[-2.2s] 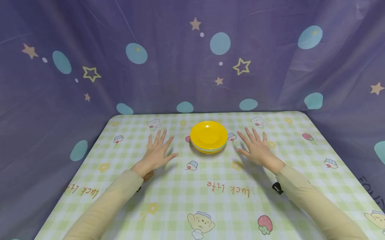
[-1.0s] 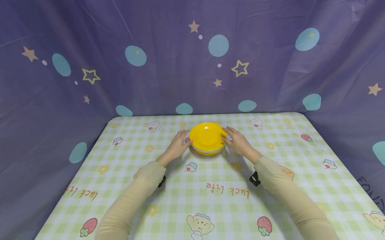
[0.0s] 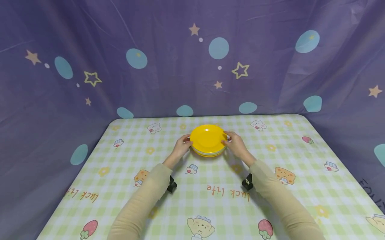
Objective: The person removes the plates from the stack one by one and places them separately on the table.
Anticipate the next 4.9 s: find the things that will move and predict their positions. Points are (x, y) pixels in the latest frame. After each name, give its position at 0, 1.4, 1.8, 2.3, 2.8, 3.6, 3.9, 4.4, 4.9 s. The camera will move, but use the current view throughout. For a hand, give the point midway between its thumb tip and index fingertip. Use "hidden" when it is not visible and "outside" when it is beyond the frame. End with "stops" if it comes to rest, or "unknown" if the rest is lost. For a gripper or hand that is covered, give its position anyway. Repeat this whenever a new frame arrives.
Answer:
yellow plate: (208, 138) (214, 138) (222, 133) (235, 131) (244, 134) (251, 140) (252, 142) (252, 145) (252, 145)
right hand: (218, 136) (227, 135) (235, 132) (248, 131) (258, 135) (264, 140) (265, 142) stops

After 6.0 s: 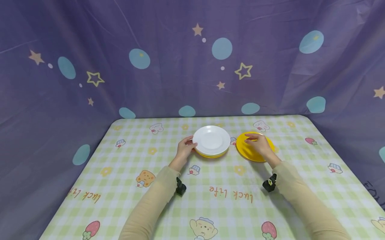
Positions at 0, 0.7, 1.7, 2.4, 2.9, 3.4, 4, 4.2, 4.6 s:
white plate: (212, 140) (212, 140) (211, 140) (213, 140) (216, 140) (216, 139) (220, 137) (221, 137) (226, 137)
right hand: (241, 138) (228, 137) (223, 138) (225, 138) (228, 137) (229, 136) (233, 135) (234, 135) (239, 134)

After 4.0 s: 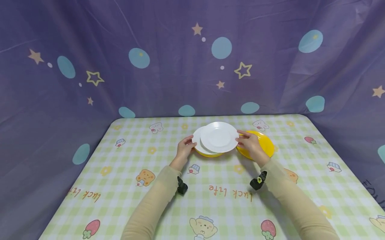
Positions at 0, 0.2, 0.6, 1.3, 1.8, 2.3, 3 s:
white plate: (220, 137) (220, 136) (225, 136) (236, 135) (244, 136) (257, 136) (278, 138)
right hand: (233, 134) (234, 135) (239, 133) (250, 133) (258, 134) (269, 135) (291, 138)

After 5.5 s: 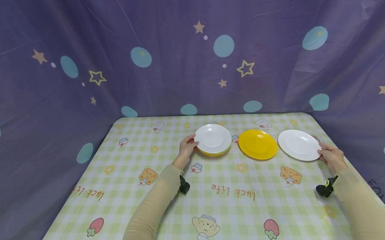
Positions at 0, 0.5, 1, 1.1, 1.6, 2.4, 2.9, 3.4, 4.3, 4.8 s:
right hand: (313, 146) (313, 148) (308, 142) (303, 140) (275, 136) (240, 138) (229, 137) (225, 136) stops

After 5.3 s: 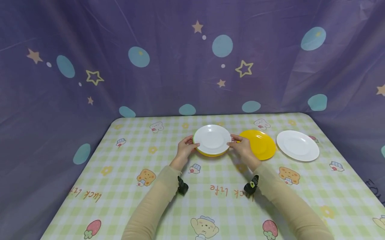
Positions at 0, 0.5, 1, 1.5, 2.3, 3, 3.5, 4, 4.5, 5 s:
white plate: (212, 139) (214, 140) (216, 139) (218, 141) (224, 142) (232, 149) (240, 156) (247, 164) (253, 172) (262, 181)
right hand: (225, 139) (227, 139) (229, 138) (232, 138) (237, 139) (246, 144) (253, 148) (257, 153) (262, 157) (265, 162)

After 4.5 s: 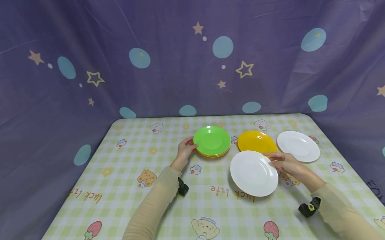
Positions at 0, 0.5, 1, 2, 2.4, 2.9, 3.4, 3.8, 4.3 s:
white plate: (254, 173) (263, 182) (266, 187) stops
right hand: (262, 158) (266, 163) (268, 165) (269, 167) (268, 168) (265, 163) (245, 152) (235, 147) (228, 141)

